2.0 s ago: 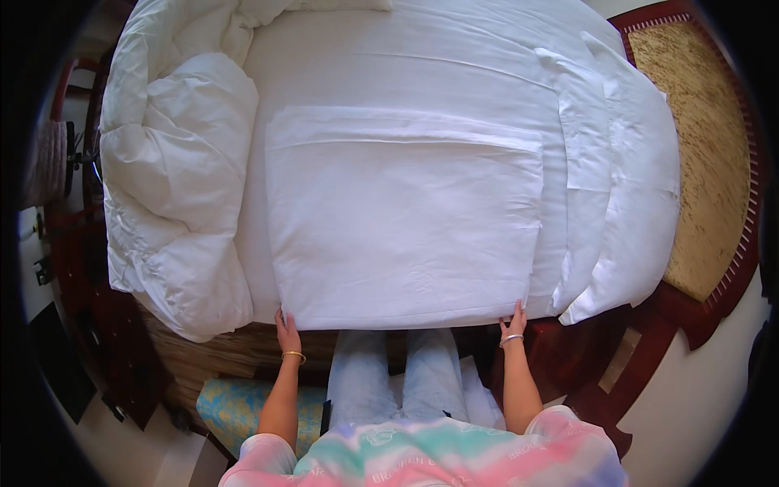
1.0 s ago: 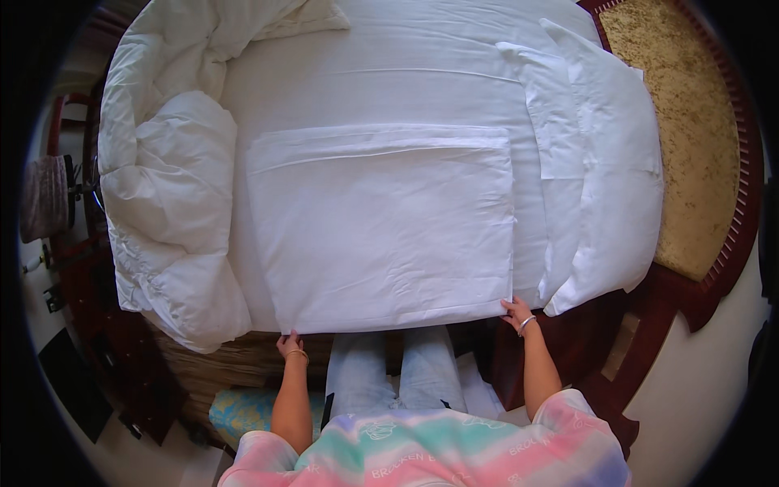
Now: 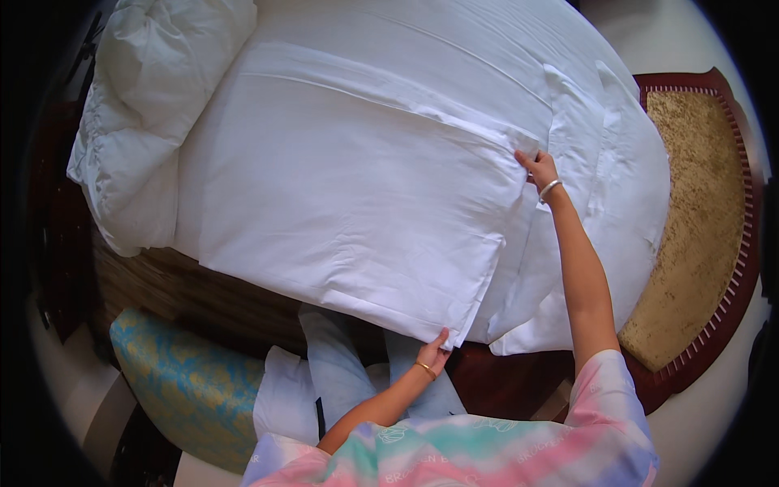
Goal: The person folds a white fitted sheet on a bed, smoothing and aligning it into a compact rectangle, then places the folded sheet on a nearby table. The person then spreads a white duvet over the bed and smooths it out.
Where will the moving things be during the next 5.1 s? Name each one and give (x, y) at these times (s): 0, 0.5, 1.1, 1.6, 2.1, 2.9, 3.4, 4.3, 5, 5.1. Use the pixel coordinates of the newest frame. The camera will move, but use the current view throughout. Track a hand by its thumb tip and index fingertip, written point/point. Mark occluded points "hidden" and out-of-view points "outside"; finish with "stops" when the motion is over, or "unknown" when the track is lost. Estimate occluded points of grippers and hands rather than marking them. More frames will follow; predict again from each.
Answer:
folded white sheet: (359, 195) (272, 200) (268, 180) (270, 152) (274, 155) (278, 151) (285, 172) (302, 308) (178, 363) (168, 359)
left hand: (445, 330)/(444, 324) (348, 375)/(376, 374) (234, 271)/(236, 266) (263, 252)/(254, 228) (259, 235)/(258, 208) (242, 247)/(237, 225) (276, 292)/(269, 288) (230, 380)/(246, 367) (154, 411)/(158, 396) (148, 409)/(152, 394)
right hand: (516, 151)/(516, 154) (392, 9)/outside (268, 61)/(277, 46) (278, 259)/(252, 241) (355, 117)/(338, 95) (264, 176)/(242, 176) (373, 76)/(398, 72) (445, 269)/(452, 258) (241, 299)/(258, 273) (224, 295)/(241, 271)

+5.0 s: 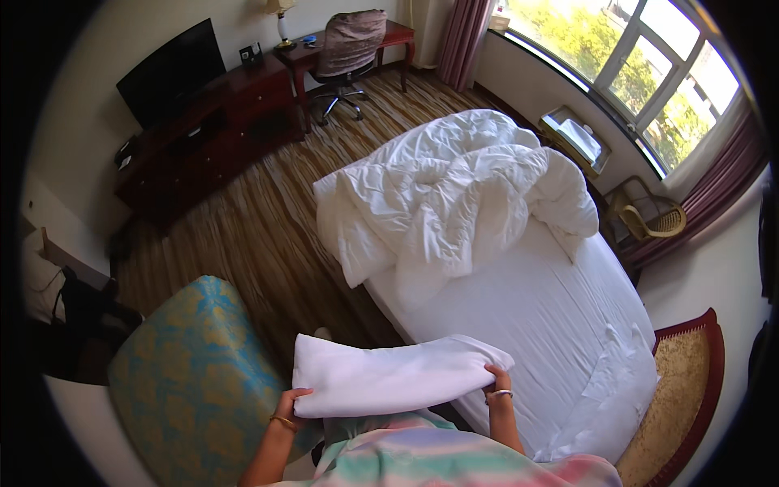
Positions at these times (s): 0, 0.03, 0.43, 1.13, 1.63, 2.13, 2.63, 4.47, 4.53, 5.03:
folded white sheet: (396, 377) (387, 371) (296, 278) (256, 153) (279, 107) (343, 85) (409, 68) (577, 99) (581, 100) (571, 148)
left hand: (311, 392)/(318, 385) (300, 385)/(308, 378) (207, 291)/(218, 288) (193, 161)/(201, 165) (230, 103)/(237, 108) (306, 64)/(312, 71) (382, 46)/(386, 52) (561, 73)/(561, 77) (564, 73)/(564, 78) (546, 125)/(542, 128)
right hand: (487, 365)/(489, 361) (480, 359)/(482, 355) (387, 258)/(397, 258) (318, 128)/(326, 130) (330, 93)/(340, 96) (382, 90)/(392, 100) (441, 75)/(449, 85) (601, 113)/(603, 123) (605, 114)/(607, 123) (592, 170)/(591, 174)

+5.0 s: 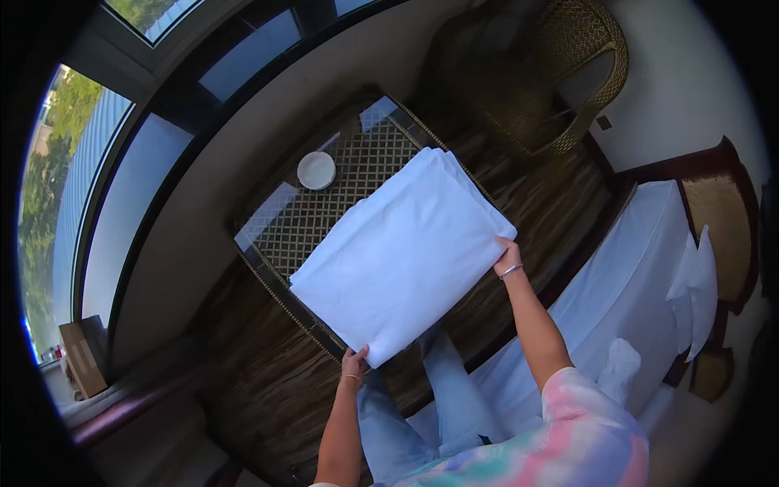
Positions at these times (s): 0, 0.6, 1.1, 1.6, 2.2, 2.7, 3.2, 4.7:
white duvet: (618, 369) (618, 369) (618, 369) (618, 369) (618, 369) (618, 369) (550, 459) (588, 476)
left hand: (363, 348)/(360, 342) (372, 263)/(368, 242) (338, 278)/(327, 257) (369, 337)/(373, 316) (335, 355)/(341, 349) (298, 358)/(296, 353) (503, 377)/(506, 373) (573, 469)/(572, 469)
right hand: (498, 235)/(493, 228) (388, 264)/(377, 243) (450, 219)/(444, 196) (509, 220)/(514, 203) (437, 435)/(458, 424) (430, 482)/outside (483, 450)/(483, 457) (595, 424)/(605, 433)

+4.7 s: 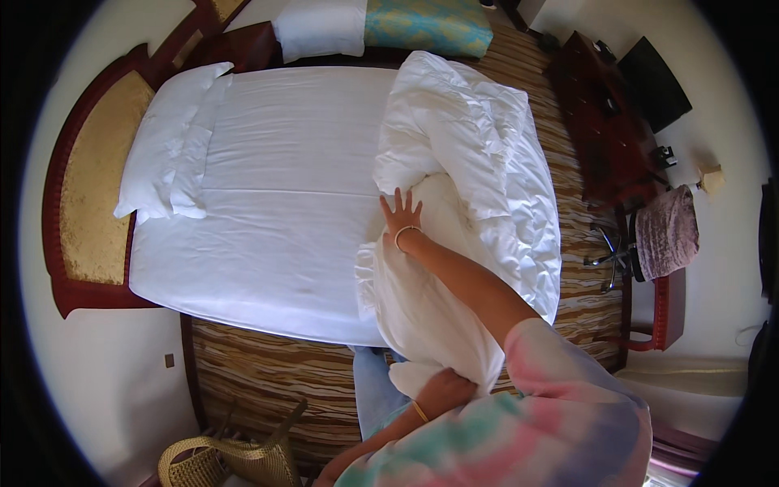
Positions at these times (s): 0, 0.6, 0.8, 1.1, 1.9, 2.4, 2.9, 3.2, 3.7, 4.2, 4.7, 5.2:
white duvet: (463, 213) (443, 199) (443, 201) (460, 186) (316, 239) (195, 167) (280, 192) (315, 206) (367, 210) (416, 228) (464, 235) (491, 227)
left hand: (469, 394)/(469, 388) (447, 422)/(449, 416) (433, 421)/(434, 414) (380, 410)/(372, 397) (291, 372)/(289, 346) (106, 347)/(97, 345) (143, 296)/(133, 291) (188, 319)/(178, 306) (328, 340)/(328, 338) (432, 362)/(431, 349) (459, 318)/(467, 315) (552, 358)/(552, 348)
right hand: (388, 234)/(386, 196) (408, 183)/(400, 165) (407, 159)/(409, 153) (591, 114)/(583, 112) (579, 199)/(571, 196) (168, 2)/(174, 4) (287, 292)/(300, 281) (428, 359)/(434, 360) (454, 351)/(458, 352) (514, 332)/(506, 332) (602, 344)/(589, 335) (585, 339)/(577, 331)

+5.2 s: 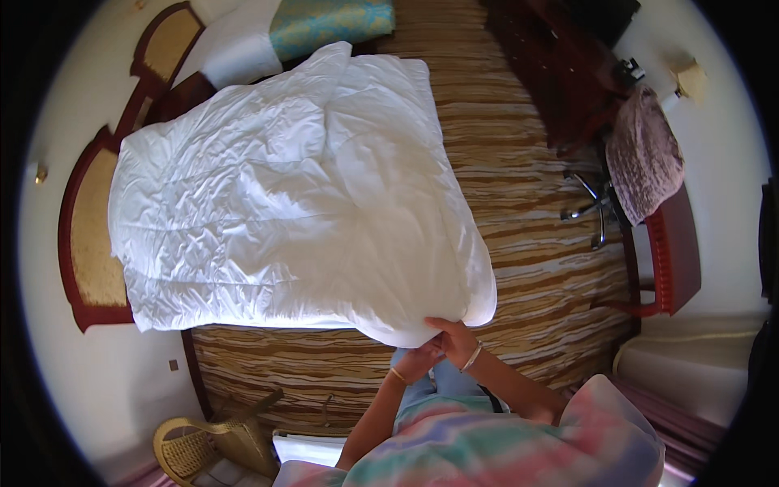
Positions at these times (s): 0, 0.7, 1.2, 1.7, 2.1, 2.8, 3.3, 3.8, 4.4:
white duvet: (304, 201) (328, 198) (330, 243) (358, 236) (341, 183) (345, 143) (350, 168) (348, 127) (330, 180)
left hand: (430, 341)/(438, 329) (427, 330)/(418, 315) (535, 357)/(521, 366) (545, 345)/(538, 356) (555, 382)/(546, 392) (556, 384)/(549, 392) (548, 427)/(541, 443) (568, 453)/(562, 475) (547, 388)/(542, 410)
right hand: (429, 320)/(425, 307) (443, 309)/(432, 315) (489, 276)/(490, 282) (506, 224)/(500, 230) (468, 173)/(462, 181) (411, 31)/(408, 37) (478, 88)/(475, 92) (453, 55)/(447, 65) (485, 75)/(486, 80)

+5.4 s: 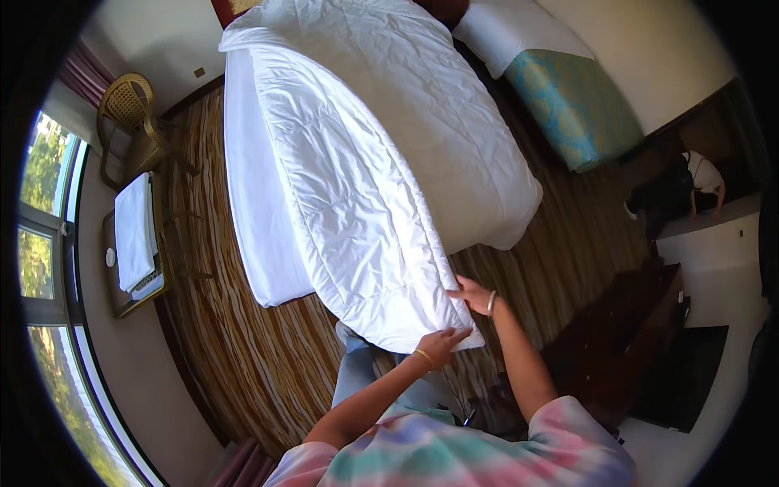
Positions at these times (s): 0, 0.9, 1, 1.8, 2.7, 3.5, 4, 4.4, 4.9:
white duvet: (383, 152) (394, 190) (393, 193) (386, 215) (383, 228) (380, 231) (386, 170) stops
left hand: (449, 351)/(472, 326) (305, 304)/(292, 292) (310, 306)/(297, 292) (318, 319)/(314, 311) (332, 333)/(326, 327) (339, 354)/(329, 348) (337, 340)/(326, 324) (294, 246)/(284, 242) (302, 196)/(285, 192)
right hand: (447, 291)/(441, 279) (443, 306)/(442, 305) (437, 301)/(438, 300) (421, 264)/(413, 258) (436, 300)/(434, 291) (443, 305)/(438, 302) (448, 246)/(454, 242) (401, 167)/(405, 173) (389, 117)/(399, 117)

